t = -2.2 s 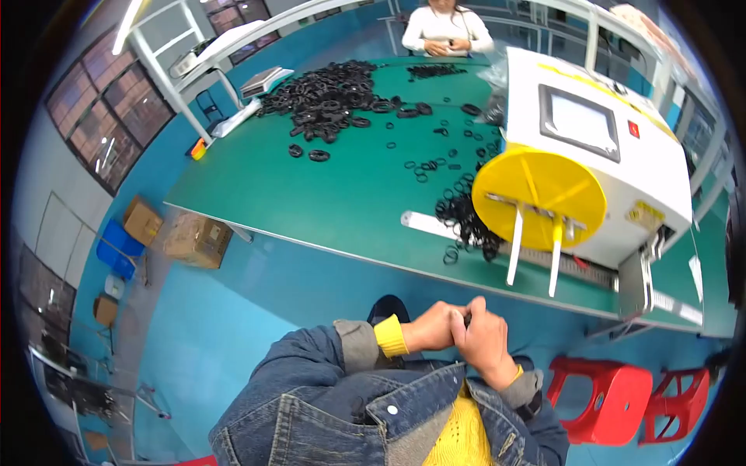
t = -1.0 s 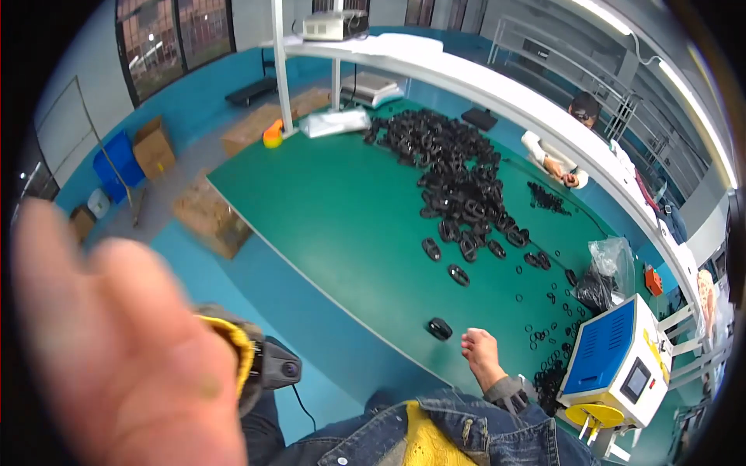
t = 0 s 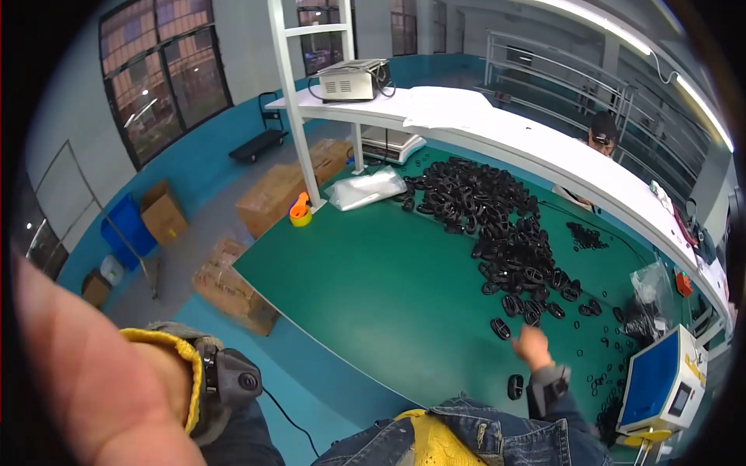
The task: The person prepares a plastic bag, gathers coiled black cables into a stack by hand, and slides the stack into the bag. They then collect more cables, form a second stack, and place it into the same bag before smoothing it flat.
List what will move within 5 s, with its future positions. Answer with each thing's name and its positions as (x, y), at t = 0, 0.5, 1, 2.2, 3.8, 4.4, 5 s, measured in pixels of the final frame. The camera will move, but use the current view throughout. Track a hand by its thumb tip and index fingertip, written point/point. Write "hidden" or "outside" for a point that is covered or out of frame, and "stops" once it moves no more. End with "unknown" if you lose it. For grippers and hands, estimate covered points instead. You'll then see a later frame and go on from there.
large pack of plastic bags: (449, 108) (442, 116) (461, 123) (470, 126) (459, 116) (443, 118) (443, 118)
left hand: (147, 302)/(103, 204) (308, 154)/(314, 155) (354, 161)/(359, 161) (452, 147)/(451, 146) (443, 127)/(436, 128) (365, 219)/(361, 207) (370, 210)/(369, 205)
right hand: (512, 341)/(522, 334) (459, 136)/(455, 119) (488, 144)/(489, 143) (465, 150)/(463, 154) (444, 128)/(436, 131) (403, 289)/(414, 284) (400, 287)/(409, 278)

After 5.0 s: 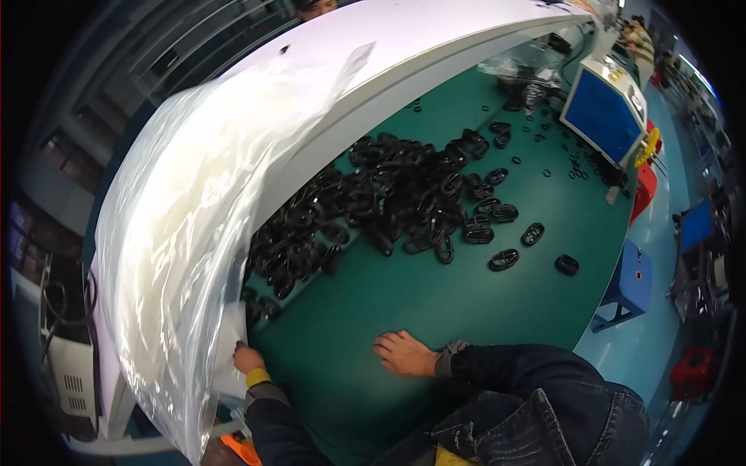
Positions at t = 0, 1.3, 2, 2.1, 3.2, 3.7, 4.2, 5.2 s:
small pack of plastic bags: (230, 349) (286, 389) (281, 381) stops
clear plastic bag: hidden (351, 336) (460, 344) (457, 346) (510, 342) (525, 331) (539, 317) (566, 355)
left hand: (250, 345)/(242, 342) (308, 416)/(290, 424) (363, 378)/(373, 381) (402, 380)/(410, 379) (505, 372)/(504, 379) (534, 337)/(537, 351) (551, 338)/(555, 347) (575, 344)/(577, 352)
right hand: (387, 362)/(378, 346) (390, 330)/(393, 334) (509, 355)/(503, 353) (507, 371)/(499, 373) (530, 389)/(521, 374) (539, 363)/(537, 368) (554, 356)/(552, 365) (578, 350)/(583, 352)

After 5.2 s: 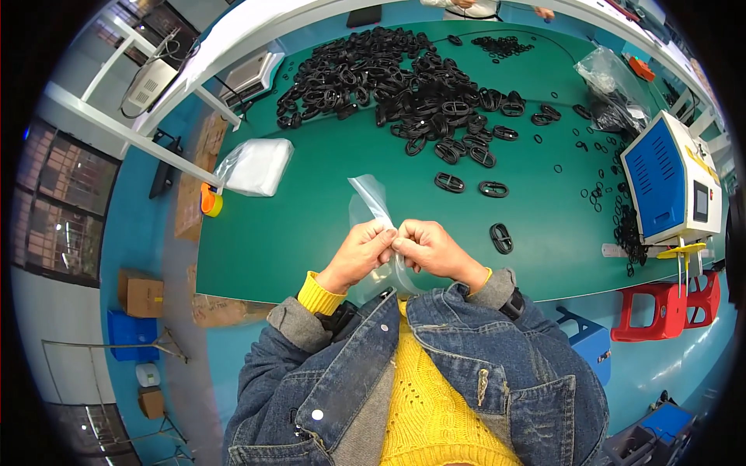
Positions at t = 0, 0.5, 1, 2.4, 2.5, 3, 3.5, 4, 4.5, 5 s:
clear plastic bag: (379, 227) (399, 245) (374, 203) (353, 234) (362, 236) (354, 225) (313, 232) (288, 221) (288, 221) hidden
stack of coiled black cables: hidden hidden hidden hidden hidden hidden hidden hidden (515, 99) (498, 83)
left hand: (392, 228)/(395, 243) (391, 243)/(392, 259) (331, 198)/(324, 212) (300, 229)/(308, 237) (306, 229)/(312, 235) (311, 218)/(312, 224) (268, 233)/(268, 237) (237, 249)/(229, 253) (399, 118)/(397, 109) (501, 68)/(508, 86)
right hand: (394, 239)/(404, 254) (418, 222)/(428, 238) (446, 206)/(452, 211) (352, 235)/(338, 245) (347, 252)/(336, 259) (343, 260)/(339, 267) (356, 279)/(353, 275) (451, 218)/(451, 213) (514, 120)/(512, 106) (513, 89)/(504, 72)

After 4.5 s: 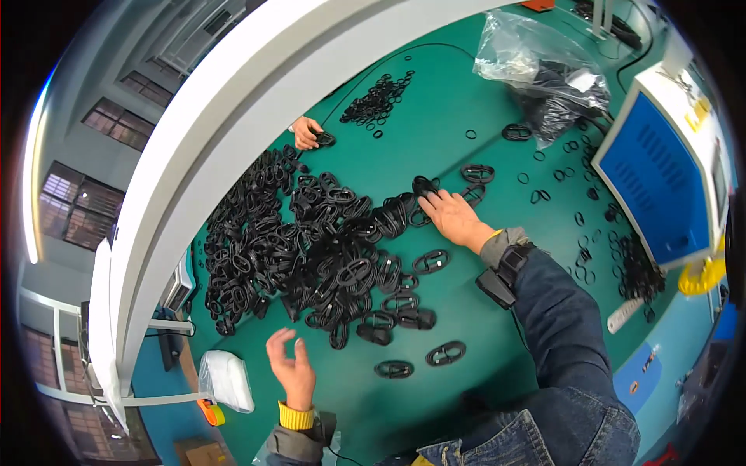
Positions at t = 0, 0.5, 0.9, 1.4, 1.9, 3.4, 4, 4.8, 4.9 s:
stack of coiled black cables: (425, 188) (392, 182) (385, 168) (383, 169) (381, 170) (366, 194) (397, 205) (415, 421) (409, 426)
left hand: (298, 341)/(291, 333) (385, 157)/(408, 173) (367, 156)/(392, 157) (365, 156)/(393, 157) (363, 157)/(391, 159) (350, 169)/(365, 182) (392, 183)/(397, 201) (423, 406)/(424, 414) (418, 413)/(420, 419)
right hand: (438, 218)/(426, 201) (414, 176)/(391, 161) (403, 181)/(387, 158) (398, 183)/(386, 159) (400, 175)/(394, 154) (413, 161)/(411, 162) (406, 171)/(407, 169) (420, 290)/(419, 285) (432, 314)/(430, 306)

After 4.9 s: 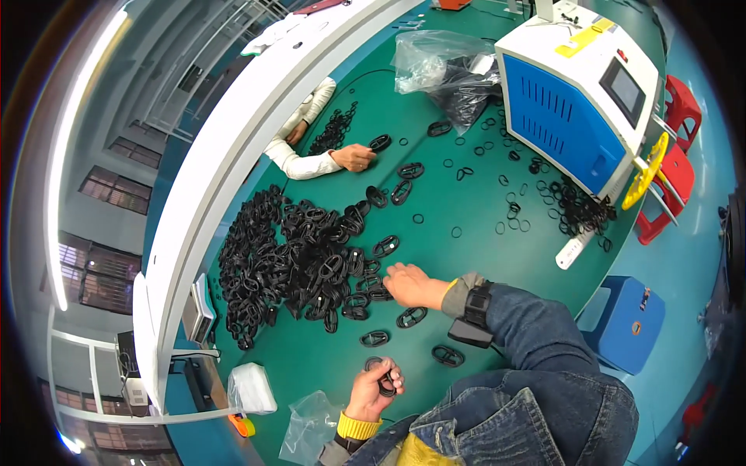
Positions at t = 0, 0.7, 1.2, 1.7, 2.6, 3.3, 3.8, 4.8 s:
stack of coiled black cables: (380, 376) (369, 297) (346, 189) (360, 190) (374, 242) (383, 246) (373, 250) (381, 324)
coiled black cable: (380, 143) (386, 142) (393, 129) (364, 176) hidden hidden hidden hidden
coiled black cable: (401, 192) (401, 192) (401, 192) (401, 194) (402, 197) (383, 238) hidden hidden
coiled black cable: (410, 170) (410, 170) (410, 170) (410, 170) (410, 170) (410, 170) (395, 181) hidden
left hand: (385, 363)/(390, 370) (346, 280)/(373, 285) (327, 175)/(355, 176) (336, 179)/(364, 178) (351, 229)/(374, 228) (374, 248)/(388, 240) (352, 246)/(374, 238) (372, 326)/(374, 315)
right hand: (396, 291)/(395, 286) (377, 156)/(378, 152) (394, 138)/(392, 137) (380, 190)/(371, 187) (412, 201)/(410, 196) (393, 261)/(397, 254) (399, 194)/(403, 177) (397, 341)/(381, 309)

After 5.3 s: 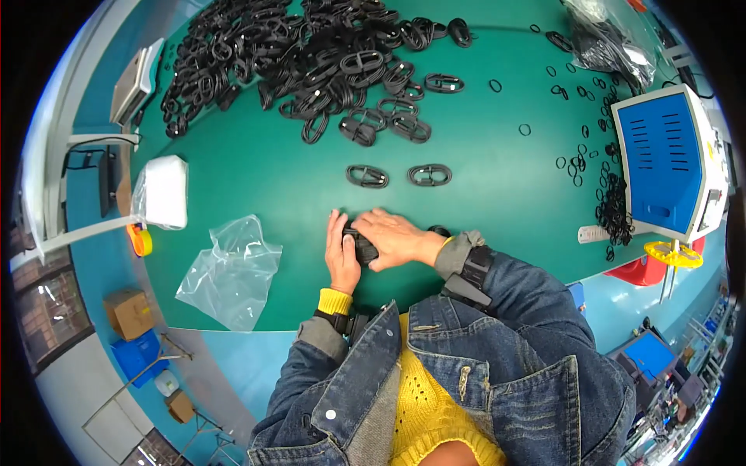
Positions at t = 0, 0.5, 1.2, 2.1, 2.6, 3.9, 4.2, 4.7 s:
stack of coiled black cables: (360, 243) (365, 226) (378, 224) (378, 220) (372, 221) (378, 188) (484, 87) (478, 86)
coiled black cable: (367, 176) (367, 176) (367, 164) (373, 198) (366, 201) hidden hidden hidden
left hand: (350, 236)/(346, 216) (363, 223)/(357, 200) (363, 214)/(356, 192) (359, 216)/(353, 192) (358, 213)/(349, 191) (344, 225)/(331, 192) (322, 255)/(312, 228) (361, 100)/(350, 70)
right hand: (373, 264)/(357, 229) (361, 240)/(372, 201) (366, 172)/(372, 158) (384, 204)/(378, 174) (381, 206)/(380, 181) (374, 214)/(381, 161) (498, 94)/(482, 75) (499, 93)/(471, 70)

